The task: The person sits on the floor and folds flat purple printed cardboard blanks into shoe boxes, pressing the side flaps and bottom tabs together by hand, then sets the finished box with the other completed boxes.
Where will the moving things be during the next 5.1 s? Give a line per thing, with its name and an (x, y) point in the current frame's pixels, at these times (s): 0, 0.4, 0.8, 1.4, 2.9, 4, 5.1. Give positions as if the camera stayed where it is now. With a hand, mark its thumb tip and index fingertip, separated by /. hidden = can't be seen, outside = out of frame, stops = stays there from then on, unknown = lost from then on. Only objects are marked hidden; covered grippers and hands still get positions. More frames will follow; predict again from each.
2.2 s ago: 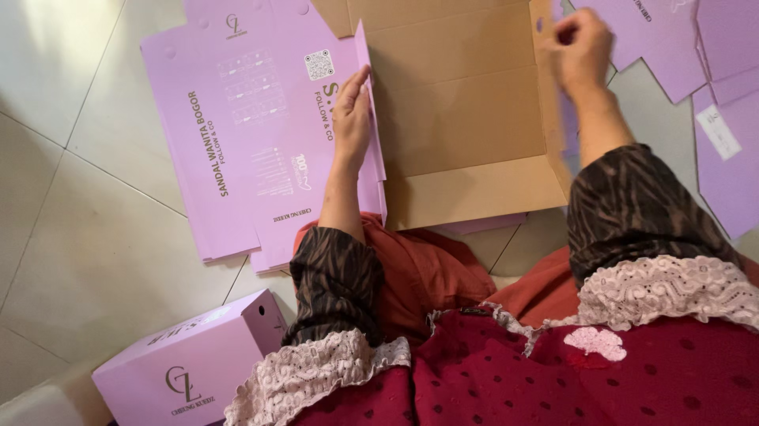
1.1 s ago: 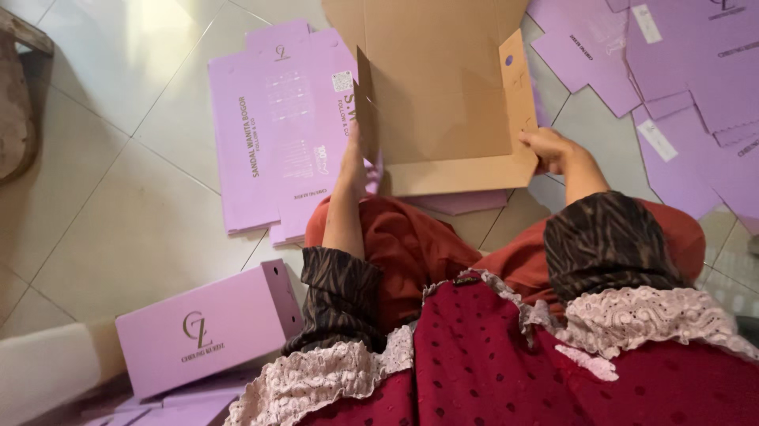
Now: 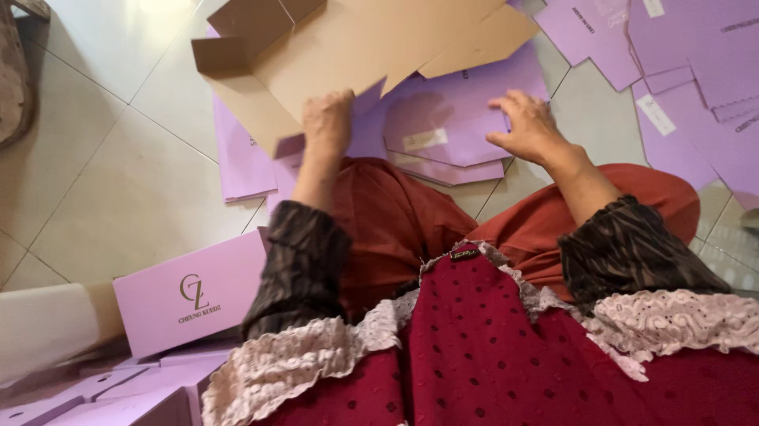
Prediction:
purple cardboard shoe box blank with brown inside: (362, 47) (385, 68) (401, 106) (389, 67) (434, 120) (451, 90) (441, 67)
left hand: (336, 107)/(348, 103) (269, 144)/(291, 135) (360, 166)/(375, 138) (404, 116)/(412, 109) (380, 102)/(371, 88) (432, 213)/(449, 183) (400, 144)/(370, 114)
right hand: (488, 138)/(491, 101) (483, 121)/(453, 103) (478, 173)/(465, 170) (427, 126)/(420, 97) (511, 142)/(490, 103) (560, 117)/(571, 78) (509, 119)/(513, 96)

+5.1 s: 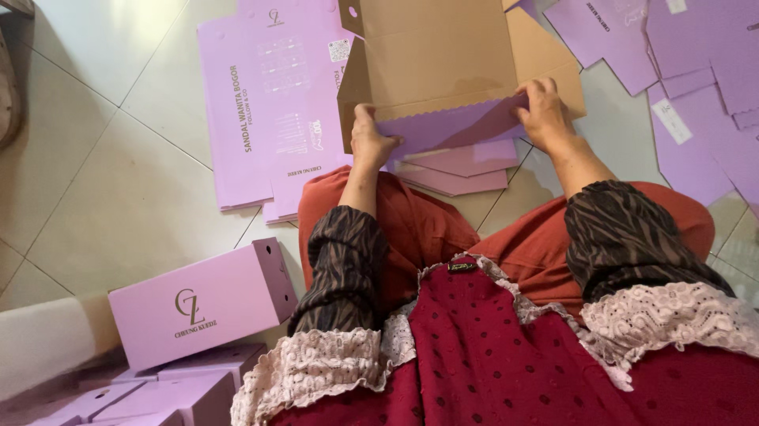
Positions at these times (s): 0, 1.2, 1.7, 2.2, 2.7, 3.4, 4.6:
purple cardboard shoe box blank with brown inside: (445, 59) (442, 61) (442, 59) (446, 62) (450, 57) (490, 48) (469, 50)
left hand: (402, 140)/(371, 109) (331, 123)/(304, 114) (404, 125)/(390, 114) (388, 118)/(373, 107) (359, 122)/(352, 111) (436, 135)/(439, 124) (322, 99)/(316, 94)
right hand: (515, 114)/(520, 90) (578, 93)/(604, 77) (504, 111)/(513, 100) (564, 89)/(592, 69) (497, 132)/(487, 124) (448, 168)/(452, 124) (658, 78)/(632, 63)

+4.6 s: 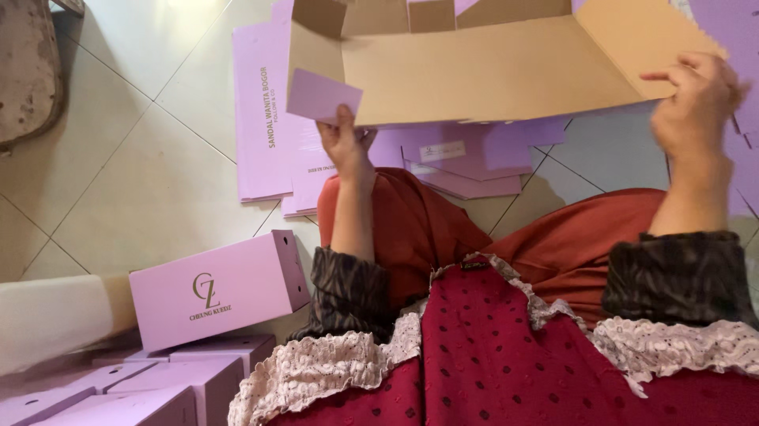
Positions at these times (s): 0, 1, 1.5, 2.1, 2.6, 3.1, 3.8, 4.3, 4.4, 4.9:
purple cardboard shoe box blank with brown inside: (486, 65) (539, 92) (474, 82) (466, 103) (447, 123) (443, 129) stops
left hand: (343, 105)/(336, 101) (447, 158)/(434, 121) (484, 179)/(475, 170) (465, 191)/(458, 187) (465, 199)/(465, 199) (460, 211)/(461, 202) (461, 189)/(457, 190) (458, 179)/(454, 184) (461, 180)/(454, 186) (461, 185)/(460, 184)
right hand: (671, 99)/(645, 84) (580, 157)/(550, 166) (543, 153)/(527, 150) (474, 185)/(491, 182) (475, 196)/(474, 200) (474, 193)/(471, 201) (476, 191)/(478, 201) (473, 190)/(474, 198) (472, 192)/(477, 203) (463, 190)/(469, 204)

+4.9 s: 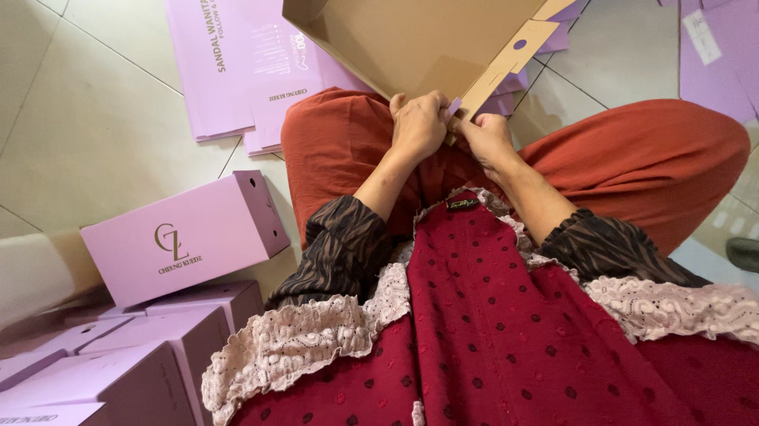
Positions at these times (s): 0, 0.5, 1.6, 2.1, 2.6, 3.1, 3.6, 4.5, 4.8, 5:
purple cardboard shoe box blank with brown inside: (422, 41) (421, 43) (422, 40) (421, 42) (422, 41) (422, 41) (427, 39) (433, 31) stops
left hand: (447, 110)/(445, 109) (448, 110)/(443, 111) (445, 112)/(444, 110) (446, 109)/(444, 109) (444, 109)/(445, 107) (444, 109)/(445, 108) (453, 136)/(454, 108) (441, 129)/(443, 133) (437, 131)/(442, 131) (437, 125)/(440, 123)
right hand: (449, 115)/(456, 131) (446, 120)/(453, 138) (452, 127)/(452, 134) (451, 127)/(454, 138) (452, 128)/(448, 131) (450, 128)/(446, 131) (451, 125)/(462, 133) (455, 123)/(455, 124) (453, 123)/(445, 124) (447, 117)/(444, 113)

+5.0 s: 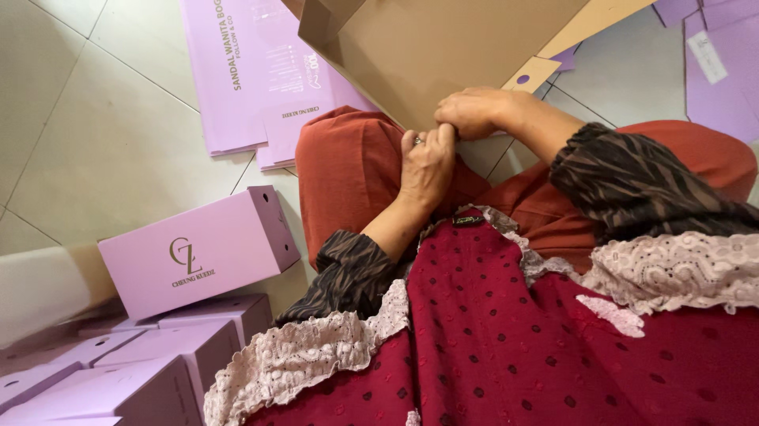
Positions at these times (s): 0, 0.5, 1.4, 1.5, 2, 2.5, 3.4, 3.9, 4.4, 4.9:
purple cardboard shoe box blank with brown inside: (441, 47) (442, 40) (436, 32) (427, 29) (450, 23) (464, 14) (519, 12) outside (317, 39) (323, 52)
left hand: (444, 141)/(448, 138) (431, 123)/(431, 124) (428, 119)/(428, 117) (436, 109)/(433, 109) (367, 67)/(311, 52) (382, 77)/(357, 50) (462, 77)/outside (547, 38)/(557, 29) (458, 56)/(464, 52) (481, 81)/(467, 73)
right hand: (454, 132)/(451, 128) (448, 129)/(442, 116) (476, 83)/(486, 57) (459, 84)/(508, 42) (544, 71)/(548, 43) (526, 37)/(538, 7) (536, 71)/(545, 91) (577, 73)/(583, 46) (474, 64)/(481, 56) (481, 109)/(515, 44)

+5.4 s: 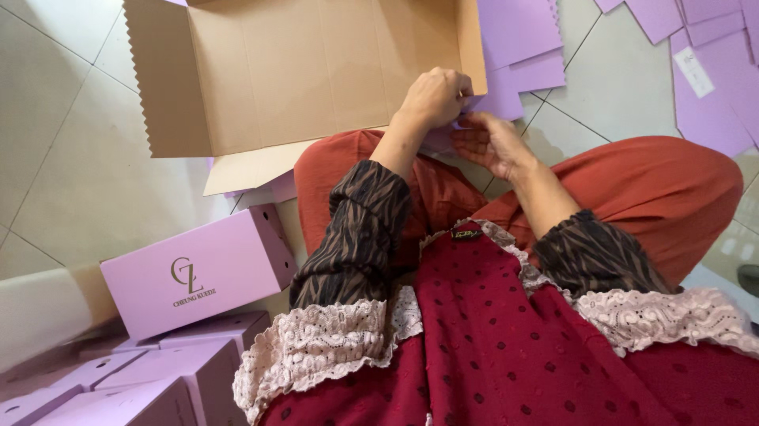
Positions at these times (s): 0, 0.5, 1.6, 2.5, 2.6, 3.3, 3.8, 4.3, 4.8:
left hand: (464, 97)/(467, 96) (458, 95)/(458, 99) (455, 100)/(459, 102) (452, 109)/(460, 110) (462, 108)/(462, 104) (460, 115)/(462, 117) (458, 134)/(459, 125) (454, 134)/(452, 128) (441, 135)/(446, 129)
right hand: (472, 114)/(459, 123) (476, 127)/(464, 129) (471, 133)/(461, 130) (459, 139)/(459, 135) (459, 139)/(458, 134) (462, 137)/(459, 136) (472, 106)/(477, 100) (472, 133)/(466, 129) (457, 134)/(467, 130)

